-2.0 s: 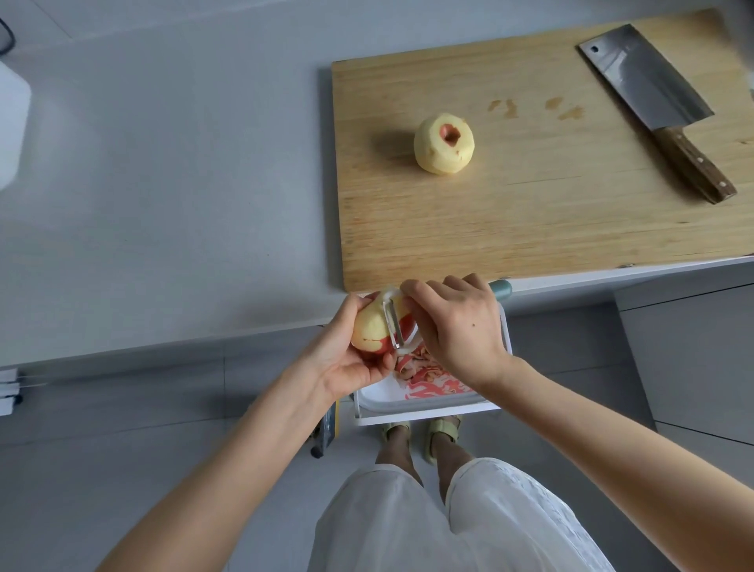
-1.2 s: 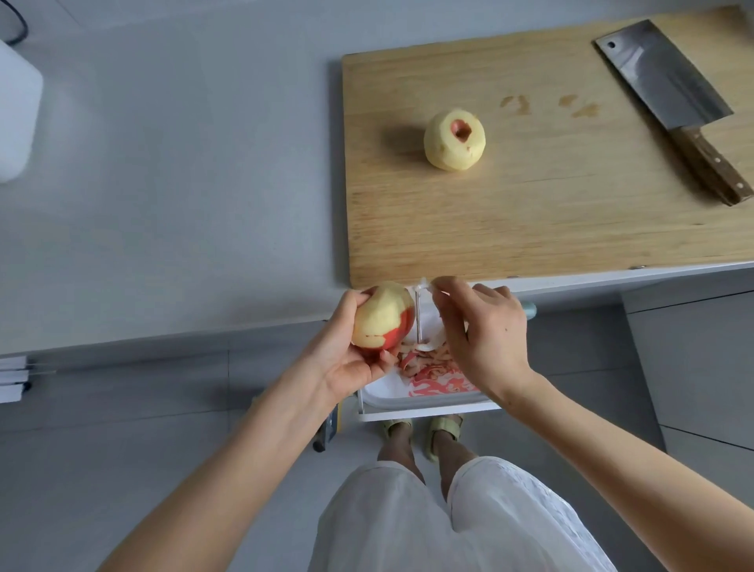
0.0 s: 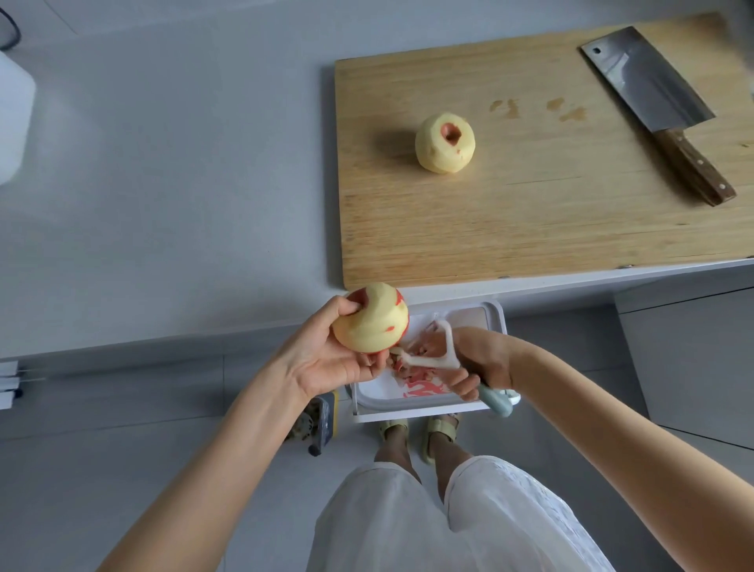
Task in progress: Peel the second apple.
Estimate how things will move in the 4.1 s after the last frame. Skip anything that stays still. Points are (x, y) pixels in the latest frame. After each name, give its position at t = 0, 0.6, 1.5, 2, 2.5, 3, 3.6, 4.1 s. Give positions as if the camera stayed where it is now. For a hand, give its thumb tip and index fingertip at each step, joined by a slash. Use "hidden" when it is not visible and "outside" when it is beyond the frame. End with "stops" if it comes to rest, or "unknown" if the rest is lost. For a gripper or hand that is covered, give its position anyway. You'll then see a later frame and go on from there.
partly peeled apple: (371, 317) (369, 319) (364, 329) (376, 336) (372, 334) (389, 322) (386, 326) (391, 332)
white Y-peeler with teal handle: (454, 368) (452, 360) (466, 311) (435, 307) (446, 309) (442, 373) (461, 305) (460, 311)
left hand: (370, 312)/(384, 311) (373, 301)/(383, 316) (366, 306)/(374, 328) (382, 315)/(396, 334) (378, 322)/(399, 330) (389, 326)/(405, 314) (391, 315)/(406, 318) (395, 320)/(405, 325)
right hand: (425, 348)/(422, 376) (423, 332)/(420, 359) (439, 287)/(458, 309) (404, 287)/(427, 304) (431, 281)/(436, 299) (412, 354)/(420, 373) (432, 283)/(443, 297) (430, 289)/(439, 302)

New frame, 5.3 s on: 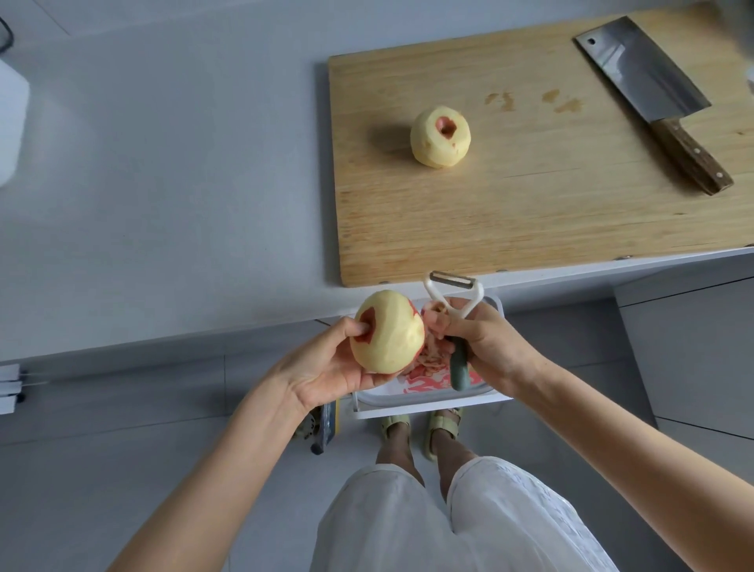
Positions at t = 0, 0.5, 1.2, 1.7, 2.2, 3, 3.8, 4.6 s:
partly peeled apple: (388, 333) (392, 332) (391, 349) (378, 360) (382, 357) (380, 320) (392, 339) (384, 325)
white Y-peeler with teal handle: (456, 321) (448, 329) (432, 309) (441, 325) (428, 317) (446, 325) (446, 309) (452, 324)
left hand: (384, 334)/(404, 323) (385, 327)/(410, 317) (416, 373)/(409, 336) (391, 396)/(407, 341) (403, 379)/(414, 348) (396, 347)/(401, 299) (410, 337)/(417, 337) (398, 358)/(401, 300)
right hand: (422, 319)/(419, 321) (411, 317)/(403, 300) (396, 308)/(379, 303) (410, 309)/(399, 303) (397, 300)/(383, 295) (429, 310)/(418, 322) (411, 290)/(421, 299) (433, 308)/(455, 335)

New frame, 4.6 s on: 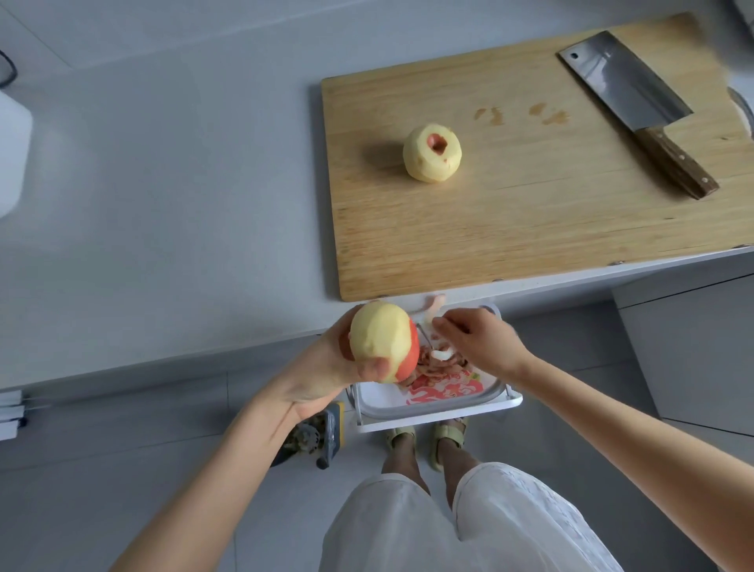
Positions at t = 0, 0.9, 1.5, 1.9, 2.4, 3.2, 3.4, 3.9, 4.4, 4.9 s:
partly peeled apple: (384, 340) (397, 350) (382, 338) (396, 350) (392, 342) (392, 356) (392, 358) (386, 332) (400, 341) (385, 357)
white Y-peeler with teal handle: (451, 335) (435, 317) (463, 320) (444, 320) (462, 343) (444, 320) (433, 321) (457, 349) (452, 361) (476, 365)
left hand: (399, 373)/(400, 313) (422, 382)/(415, 328) (415, 372)/(391, 309) (425, 383)/(405, 327) (418, 374)/(398, 315) (405, 393)/(394, 333) (408, 397)/(391, 334) (412, 376)/(383, 299) (412, 334)/(398, 307) (409, 373)/(397, 329)
right hand: (432, 319)/(455, 346) (397, 307)/(412, 309) (439, 293)/(469, 316) (407, 304)/(419, 312) (445, 323)/(434, 335) (410, 301)/(439, 318) (398, 303)/(427, 312) (439, 320)/(461, 349) (438, 354)/(434, 362) (450, 330)/(459, 361)

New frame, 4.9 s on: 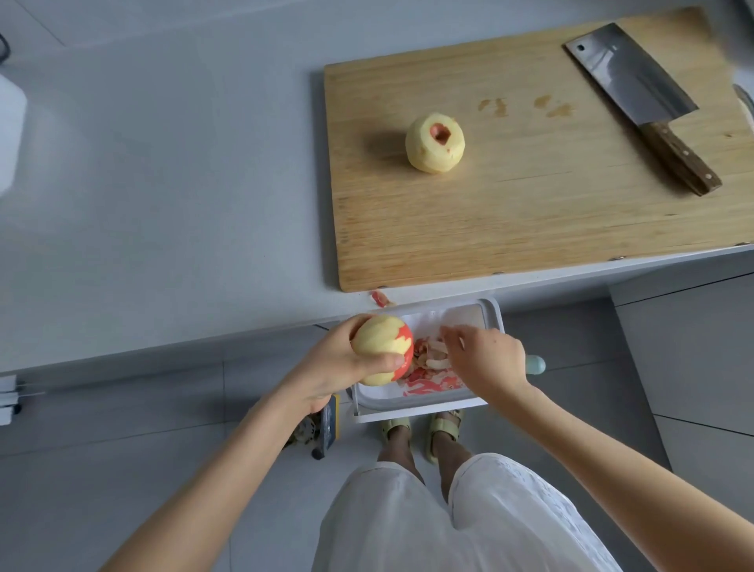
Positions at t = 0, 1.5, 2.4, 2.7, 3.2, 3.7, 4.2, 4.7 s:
partly peeled apple: (383, 348) (391, 351) (393, 334) (395, 346) (390, 336) (390, 328) (401, 317) (395, 335)
white Y-peeler with teal handle: (474, 357) (437, 331) (453, 339) (443, 332) (451, 348) (456, 362) (456, 348) (448, 333)
left hand: (407, 364)/(395, 320) (407, 374)/(395, 327) (412, 371)/(398, 305) (412, 382)/(400, 316) (406, 376)/(391, 306) (414, 363)/(387, 298) (428, 340)/(406, 277) (399, 315)/(424, 321)
right hand: (448, 323)/(456, 353) (411, 311)/(409, 316) (434, 313)/(439, 342) (425, 312)/(421, 314) (431, 321)/(436, 343) (423, 346)/(415, 368) (423, 303)/(413, 333) (422, 301)/(439, 340)

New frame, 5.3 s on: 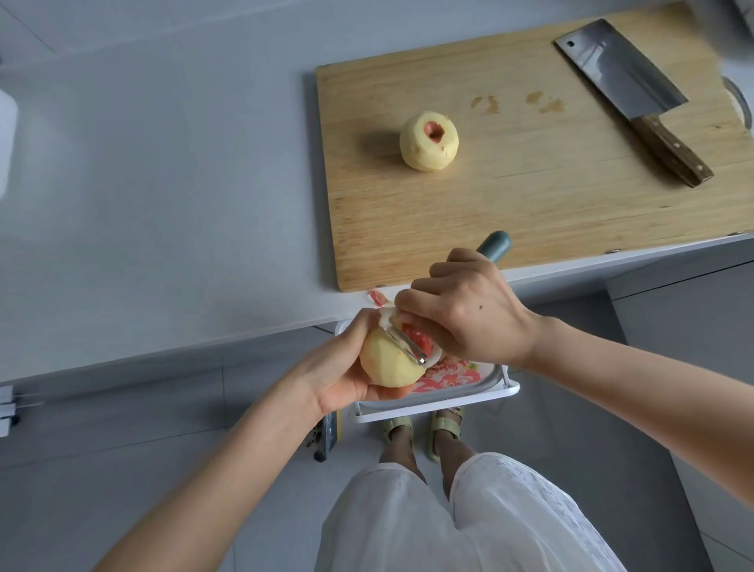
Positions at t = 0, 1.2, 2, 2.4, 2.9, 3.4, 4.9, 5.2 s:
partly peeled apple: (395, 351) (388, 350) (381, 334) (379, 327) (392, 336) (392, 326) (372, 323) (370, 323)
white Y-peeler with teal handle: (438, 307) (445, 304) (460, 319) (470, 318) (442, 312) (454, 308) (478, 338) (474, 332)
left hand: (395, 312)/(419, 337) (388, 337)/(408, 332) (376, 336)/(391, 311) (381, 305)/(389, 296) (397, 300)/(411, 312) (388, 298)/(400, 299) (363, 290)/(374, 298) (366, 292)/(369, 297)
right hand: (406, 303)/(414, 303) (409, 287)/(435, 299) (441, 297)/(449, 308) (454, 335)/(432, 305) (422, 294)/(424, 297) (432, 284)/(440, 296) (449, 319)/(448, 329) (435, 333)/(436, 318)

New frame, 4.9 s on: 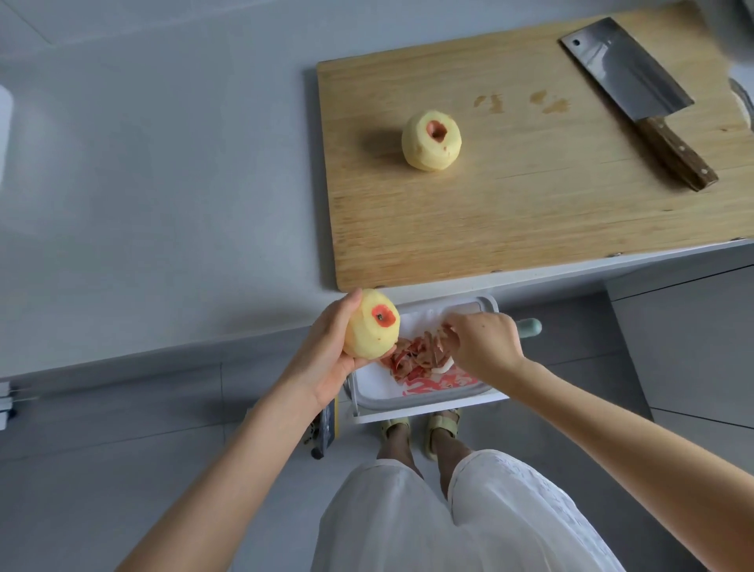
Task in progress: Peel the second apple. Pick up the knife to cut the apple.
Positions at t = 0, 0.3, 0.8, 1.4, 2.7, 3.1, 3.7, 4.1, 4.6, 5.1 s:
partly peeled apple: (371, 324) (370, 324) (375, 329) (371, 323) (400, 296) (419, 273) (402, 338) (403, 342) (490, 171) (551, 122)
white Y-peeler with teal handle: (478, 341) (474, 334) (444, 324) (446, 308) (459, 324) (467, 317) (486, 345) (505, 345) (584, 195) outside
left hand: (363, 292)/(374, 299) (366, 294)/(369, 298) (368, 299)/(380, 302) (371, 294)/(372, 298) (417, 336)/(398, 261) (439, 307)/(428, 227) (399, 367)/(458, 304) (402, 369)/(453, 285) (510, 208)/(511, 106) (569, 144)/(560, 82)
right hand: (449, 321)/(448, 331) (435, 334)/(436, 320) (419, 311)/(419, 300) (412, 296)/(421, 302) (435, 266)/(420, 295) (453, 265)/(444, 281) (450, 309)/(455, 329) (462, 289)/(465, 308) (579, 163)/(567, 184) outside

